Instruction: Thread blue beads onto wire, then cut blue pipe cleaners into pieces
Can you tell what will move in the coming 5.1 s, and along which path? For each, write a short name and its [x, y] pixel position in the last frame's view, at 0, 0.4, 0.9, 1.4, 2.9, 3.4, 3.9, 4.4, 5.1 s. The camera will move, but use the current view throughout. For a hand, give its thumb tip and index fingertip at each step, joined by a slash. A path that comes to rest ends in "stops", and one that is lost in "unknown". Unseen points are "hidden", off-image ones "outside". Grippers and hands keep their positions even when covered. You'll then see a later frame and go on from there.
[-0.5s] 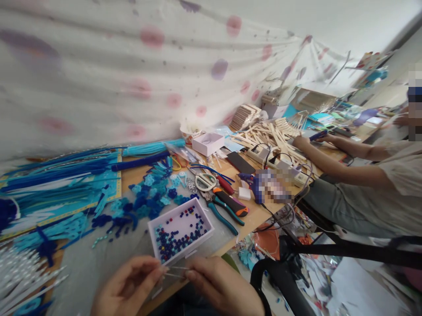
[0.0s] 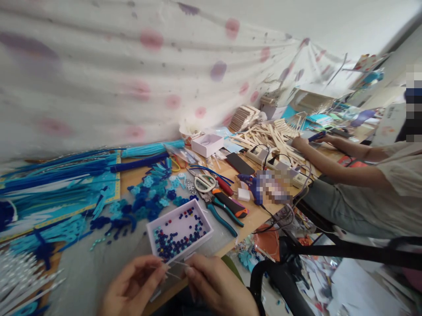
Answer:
thin bent silver wire: [175, 269] [176, 271] [191, 271] [197, 250] [180, 263] [175, 271] [175, 272] [177, 271] [178, 270]
right hand: [186, 271]/[191, 291] [176, 288]/[182, 286] [186, 278]/[193, 281] [199, 250]/[201, 257] [176, 274]/[179, 294] [185, 271]/[179, 304] [188, 274]/[194, 301] [193, 269]/[199, 296] [192, 273]/[200, 300]

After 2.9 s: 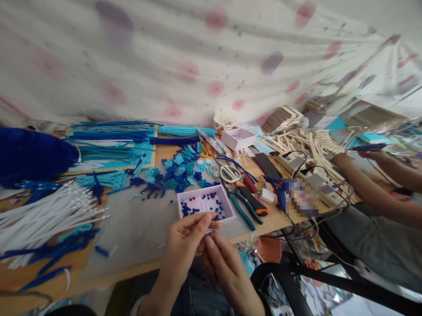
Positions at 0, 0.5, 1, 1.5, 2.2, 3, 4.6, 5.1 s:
thin bent silver wire: [210, 233] [208, 236] [208, 237] [208, 237] [210, 237] [210, 246] [217, 242] [215, 243]
left hand: [212, 214]/[214, 215] [204, 207]/[207, 210] [202, 208]/[204, 211] [203, 206]/[204, 210] [203, 211]/[204, 210] [212, 209]/[212, 209] [191, 224]/[206, 216] [187, 224]/[205, 218]
right hand: [205, 240]/[203, 257] [216, 239]/[204, 263] [220, 242]/[216, 267] [222, 240]/[219, 265] [220, 243]/[220, 269] [267, 187]/[275, 195] unknown

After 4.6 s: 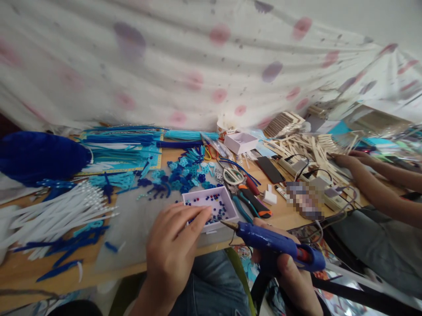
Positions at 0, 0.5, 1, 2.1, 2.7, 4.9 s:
blue hot glue gun: hidden hidden [274, 245] [274, 244] [272, 243] [288, 194]

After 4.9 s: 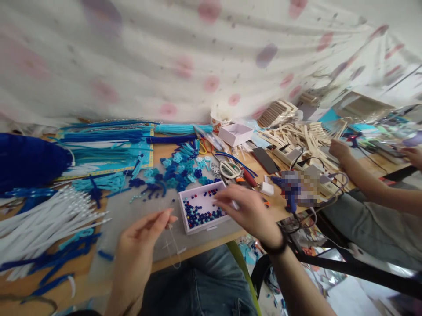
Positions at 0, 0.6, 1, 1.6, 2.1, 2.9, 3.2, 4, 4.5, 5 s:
thin bent silver wire: hidden [170, 252] [175, 252] [176, 252] [177, 243] [186, 221] [196, 213] hidden hidden hidden
dark blue bead: hidden hidden hidden hidden hidden [207, 190] [198, 201] hidden hidden hidden
right hand: [222, 203]/[219, 203] [205, 204]/[204, 206] [207, 204]/[204, 204] [208, 199]/[201, 200] [206, 191]/[210, 201] [209, 189]/[203, 189] [199, 204]/[201, 200] [204, 202]/[201, 215] [202, 201]/[194, 212] [200, 198]/[195, 210]

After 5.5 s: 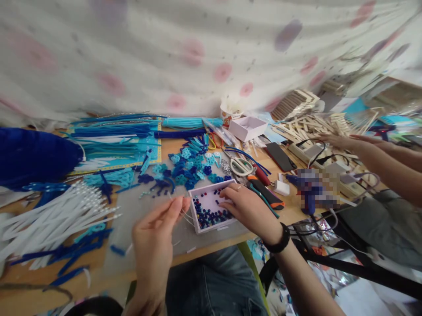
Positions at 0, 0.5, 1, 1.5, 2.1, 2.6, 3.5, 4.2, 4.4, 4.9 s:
thin bent silver wire: [187, 218] [179, 232] [185, 239] [226, 237] [232, 244] [229, 240] [227, 241] [225, 239] [224, 237] [181, 217]
dark blue bead: hidden hidden hidden [242, 227] [246, 233] [242, 235] [238, 236] [234, 235] [232, 232] [189, 209]
left hand: [181, 197]/[176, 196] [173, 206]/[168, 204] [189, 218]/[186, 215] [224, 241]/[224, 246] [230, 249]/[234, 263] [228, 249]/[232, 265] [227, 247]/[230, 258] [225, 245]/[228, 254] [222, 242]/[225, 251] [182, 224]/[181, 224]
right hand: [220, 203]/[221, 201] [210, 211]/[209, 212] [212, 208]/[214, 208] [241, 236]/[240, 225] [247, 242]/[239, 233] [242, 243]/[235, 235] [240, 247]/[235, 238] [237, 249]/[233, 237] [247, 236]/[238, 219] [232, 200]/[236, 204]

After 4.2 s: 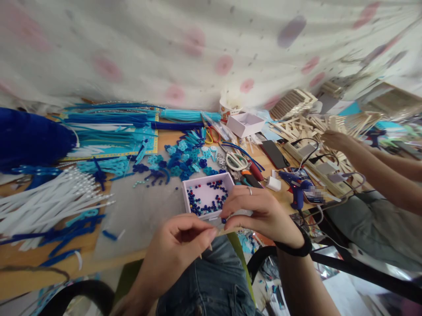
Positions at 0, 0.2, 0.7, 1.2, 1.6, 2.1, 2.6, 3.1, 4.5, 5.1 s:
thin bent silver wire: [215, 225] [214, 223] [174, 204] [174, 205] [196, 211] [222, 230] [216, 223] [222, 217] [216, 220] [215, 219]
dark blue bead: [224, 220] [222, 219] [182, 197] [182, 199] hidden hidden hidden hidden hidden hidden
light blue bead: hidden hidden hidden hidden [224, 200] [234, 214] [243, 187] [238, 195] [228, 216] [222, 216]
left hand: [215, 230]/[217, 239] [212, 228]/[214, 236] [174, 211]/[173, 211] [176, 211]/[177, 214] [193, 216]/[200, 215] [219, 235]/[229, 232] [210, 230]/[220, 231] [219, 223]/[227, 228] [216, 226]/[223, 232] [214, 224]/[220, 234]
right hand: [225, 232]/[222, 222] [236, 221]/[228, 206] [225, 192]/[228, 196] [222, 193]/[225, 197] [224, 201]/[225, 199] [236, 214]/[234, 211] [243, 189]/[242, 188] [240, 196]/[235, 196] [231, 215]/[225, 214] [226, 215]/[220, 215]

